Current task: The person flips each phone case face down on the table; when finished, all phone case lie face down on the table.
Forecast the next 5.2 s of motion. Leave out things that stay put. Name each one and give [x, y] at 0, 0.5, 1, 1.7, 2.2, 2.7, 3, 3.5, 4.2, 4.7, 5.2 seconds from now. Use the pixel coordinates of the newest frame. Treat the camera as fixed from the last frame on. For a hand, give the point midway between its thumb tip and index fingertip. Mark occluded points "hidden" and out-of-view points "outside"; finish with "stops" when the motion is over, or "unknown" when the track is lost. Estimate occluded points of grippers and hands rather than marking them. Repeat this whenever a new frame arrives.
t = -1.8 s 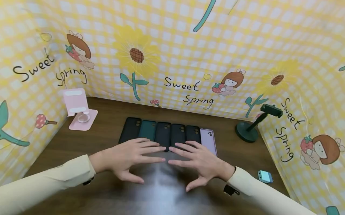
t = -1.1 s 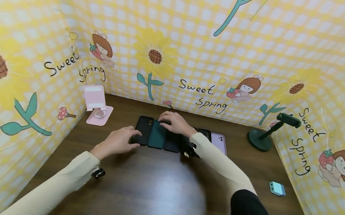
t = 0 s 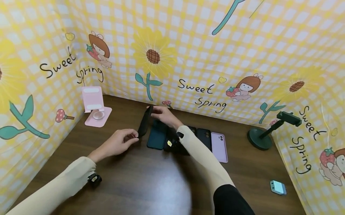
large black phone case: [145, 122] [139, 130] [139, 134] stops
dark green phone case: [157, 134] [157, 134] [157, 134] [159, 135] [161, 125] [159, 133] [157, 137] stops
black phone case: [169, 137] [169, 137] [169, 137] [169, 137] [169, 137] [169, 137] [169, 137] [169, 137] [174, 134] [178, 130] [174, 135]
left hand: [133, 139] [131, 133] [130, 140] [147, 146] [149, 141] [148, 138] [147, 141] [157, 143] [163, 148] [167, 147] [167, 137]
right hand: [143, 111] [140, 118] [143, 118] [158, 120] [157, 112] [156, 121] [154, 123] [166, 121] [173, 119] [173, 118] [173, 122]

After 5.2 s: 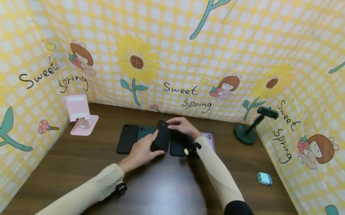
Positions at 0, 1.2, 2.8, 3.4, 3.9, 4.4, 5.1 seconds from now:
black phone case: [192, 138] [192, 138] [192, 138] [192, 138] [201, 142] [204, 138] [196, 140]
left hand: [155, 139] [168, 155] [169, 148] [175, 149] [184, 155] [187, 154] [188, 144]
right hand: [162, 124] [176, 128] [171, 130] unknown

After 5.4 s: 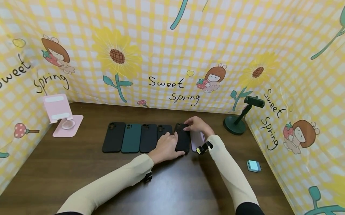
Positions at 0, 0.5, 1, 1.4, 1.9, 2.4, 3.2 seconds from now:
lavender phone case: [197, 140] [197, 140] [199, 137] [202, 137] [205, 130] [208, 130] [201, 138]
left hand: [175, 142] [175, 143] [190, 151] [190, 150] [192, 146] [195, 137] [190, 141]
right hand: [178, 126] [180, 125] [194, 126] [196, 124] [196, 119] [195, 119] [194, 126]

